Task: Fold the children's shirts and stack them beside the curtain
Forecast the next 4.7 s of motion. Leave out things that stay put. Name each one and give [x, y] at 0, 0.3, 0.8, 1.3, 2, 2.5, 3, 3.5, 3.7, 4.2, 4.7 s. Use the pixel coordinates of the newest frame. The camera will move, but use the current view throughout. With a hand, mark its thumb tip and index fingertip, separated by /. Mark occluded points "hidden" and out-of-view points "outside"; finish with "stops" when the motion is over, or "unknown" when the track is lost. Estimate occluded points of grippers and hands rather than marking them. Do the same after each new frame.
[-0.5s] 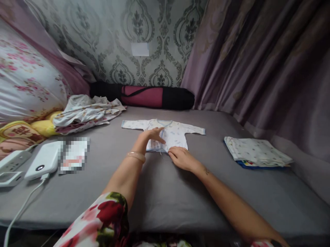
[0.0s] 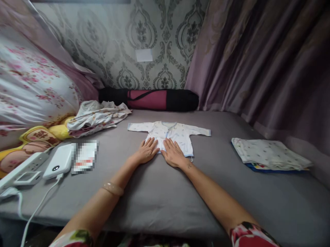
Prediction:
left hand: [158, 149]/[157, 141] [155, 150]/[157, 142] [156, 150]/[157, 142] [156, 148]/[159, 143] [185, 130]/[187, 129] [190, 134]/[186, 127] [191, 134]/[186, 126] [167, 133]/[166, 130] [165, 131]/[165, 129] [164, 132]/[164, 129] [169, 134]/[170, 129]
right hand: [162, 151]/[164, 141] [161, 150]/[163, 142] [201, 125]/[198, 123] [209, 132]/[211, 131] [210, 128]/[210, 127] [209, 122]/[212, 122] unknown

